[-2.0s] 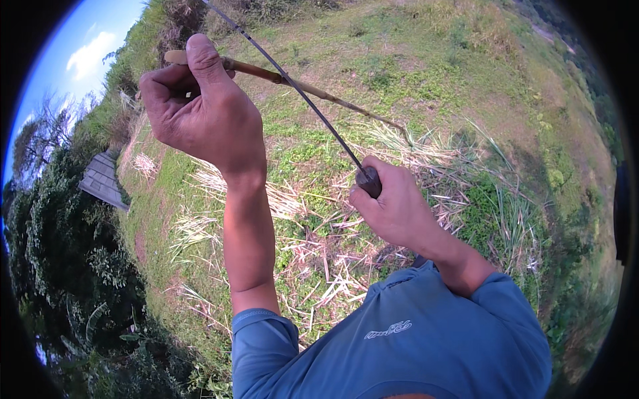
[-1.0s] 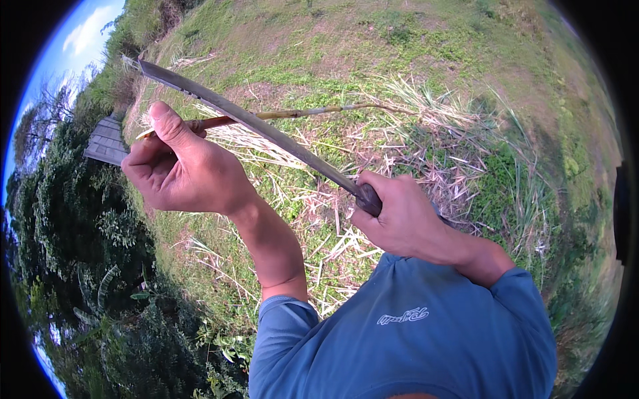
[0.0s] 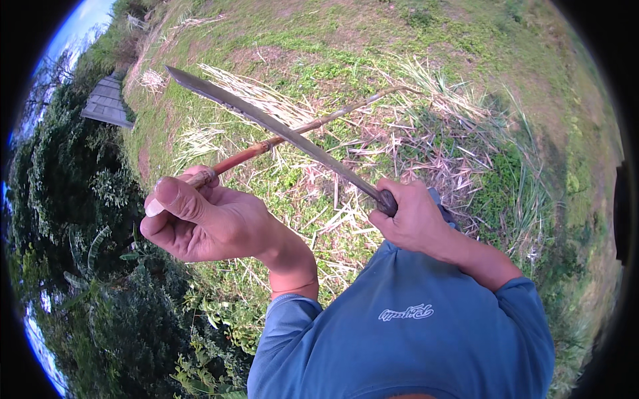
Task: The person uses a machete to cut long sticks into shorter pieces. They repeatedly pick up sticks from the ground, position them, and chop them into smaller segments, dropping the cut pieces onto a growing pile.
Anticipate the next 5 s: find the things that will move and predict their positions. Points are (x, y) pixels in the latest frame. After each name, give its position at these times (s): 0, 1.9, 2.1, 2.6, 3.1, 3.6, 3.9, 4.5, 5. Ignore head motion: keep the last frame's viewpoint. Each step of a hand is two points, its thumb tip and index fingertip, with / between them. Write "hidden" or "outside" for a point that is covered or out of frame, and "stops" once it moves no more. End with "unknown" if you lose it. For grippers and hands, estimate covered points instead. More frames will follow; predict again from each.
machete with wooden handle: (290, 136) (351, 168) (380, 159) (424, 166) (377, 159) (313, 167) (131, 219) (345, 163) (411, 148)
long reddish-yellow cane stick: (295, 132) (305, 173) (304, 177) (334, 214) (378, 243) (306, 223) (277, 191) (294, 256) (318, 265)
left hand: (158, 189)/(167, 201) (182, 270)/(190, 251) (182, 262)/(197, 253) (158, 390)/(161, 383) outside (215, 382)/(214, 376) (357, 203)/(340, 201) (175, 326)/(197, 328) (112, 375)/(123, 380)
right hand: (375, 213)/(381, 201) (416, 207)/(424, 203) (417, 192)/(424, 190) (420, 175)/(429, 177) (410, 182)/(411, 176) (353, 196)/(354, 182) (187, 262)/(198, 248) (384, 176)/(386, 165) (445, 173)/(449, 167)

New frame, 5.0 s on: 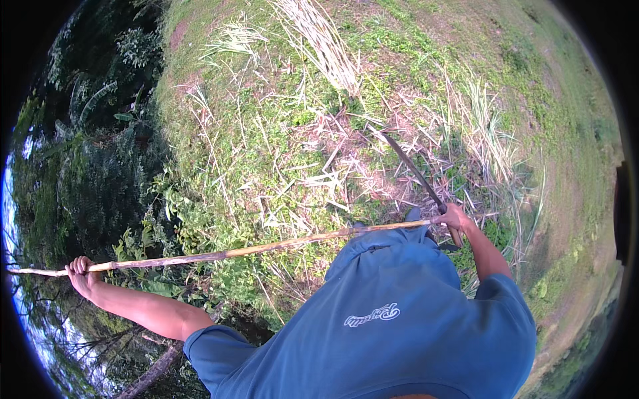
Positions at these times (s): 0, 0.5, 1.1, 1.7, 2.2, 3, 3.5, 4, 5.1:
machete with wooden handle: (417, 177) (452, 157) (511, 267) (418, 86) (316, 118) (288, 137) (242, 157) (254, 175) (323, 70)
long reddish-yellow cane stick: (260, 248) (333, 138) (373, 102) (329, 28) hidden hidden hidden hidden hidden
long pale cane stick: (217, 165) (217, 165) (217, 165) (217, 165) (217, 165) (217, 165) (217, 165) (219, 183) (293, 122)
left hand: (65, 267)/(73, 274) (349, 136)/(359, 147) (371, 85)/(375, 92) (324, 114)/(330, 118) (275, 319)/(282, 318) (244, 255)/(246, 253) (237, 230)/(238, 229) (243, 220)/(246, 223) (246, 147)/(244, 149)
right hand: (430, 220)/(437, 218) (441, 210)/(447, 205) (477, 298)/(480, 306) (396, 112)/(405, 120) (318, 117)/(328, 119) (298, 133)/(302, 132) (247, 167)/(248, 165) (250, 186)/(250, 185) (298, 91)/(305, 97)

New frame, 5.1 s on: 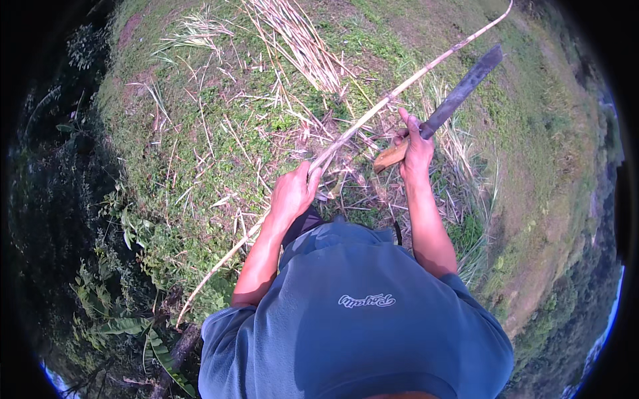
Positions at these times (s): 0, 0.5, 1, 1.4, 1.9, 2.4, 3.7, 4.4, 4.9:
machete with wooden handle: (447, 105) (516, 141) (565, 162) (547, 149) (512, 119) (486, 105) (509, 93) (544, 79) (547, 98)
long pale cane stick: (344, 138) (383, 146) (410, 143) (409, 149) (433, 134) (445, 123) (463, 88) (470, 123) (466, 123)
left hand: (318, 172)/(308, 173) (322, 147)/(311, 146) (263, 139)/(252, 148) (354, 140)/(348, 157) (375, 163)/(367, 180) (442, 151)/(433, 154) (438, 151)/(429, 148) (395, 205)/(392, 205) (415, 189)/(408, 192)
right hand: (410, 116)/(409, 122) (496, 130)/(494, 129) (551, 150)/(548, 147) (534, 138)/(530, 134) (496, 119)/(498, 121) (472, 122)/(473, 123) (487, 101)/(489, 104) (532, 84)/(531, 85) (534, 98)/(533, 99)

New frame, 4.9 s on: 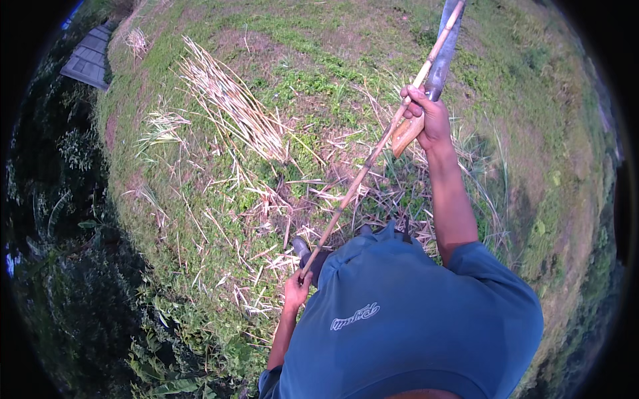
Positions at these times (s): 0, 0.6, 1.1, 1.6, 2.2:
machete with wooden handle: (437, 72) (393, 109) (433, 42) (401, 57) (339, 98)
long pale cane stick: (371, 160) (383, 112) (383, 121) (354, 135) (368, 138)
left hand: (310, 272)/(308, 274) (328, 232)/(334, 237) (305, 286)/(309, 290) (314, 246)/(316, 255) (322, 248)/(323, 257)
right hand: (411, 90)/(413, 93) (374, 136)/(370, 136) (406, 59)/(401, 62) (394, 118)/(395, 123) (400, 140)/(413, 137)

